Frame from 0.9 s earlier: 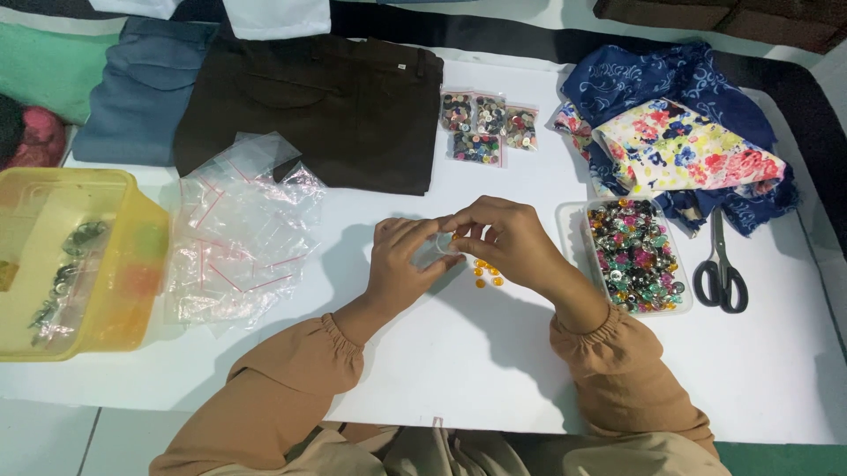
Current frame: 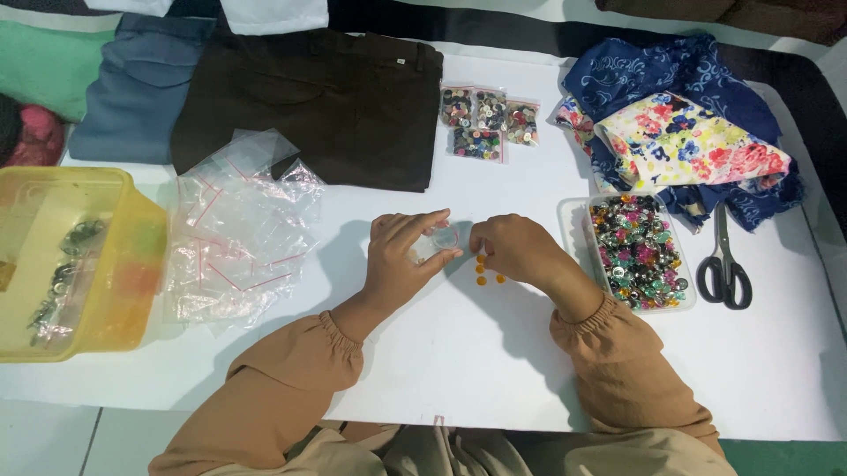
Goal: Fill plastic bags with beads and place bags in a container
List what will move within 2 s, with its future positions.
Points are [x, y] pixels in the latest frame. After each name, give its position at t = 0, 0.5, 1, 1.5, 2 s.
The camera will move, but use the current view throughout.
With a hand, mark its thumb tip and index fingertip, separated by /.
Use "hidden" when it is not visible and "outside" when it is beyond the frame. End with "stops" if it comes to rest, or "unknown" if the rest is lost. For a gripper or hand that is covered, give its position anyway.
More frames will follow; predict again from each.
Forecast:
orange bead: [480, 258] [483, 242] [458, 237] hidden hidden
right hand: [490, 260]/[480, 250] [491, 245]/[478, 233] [459, 242]/[448, 219] [497, 263]/[493, 261] [508, 277]/[501, 268]

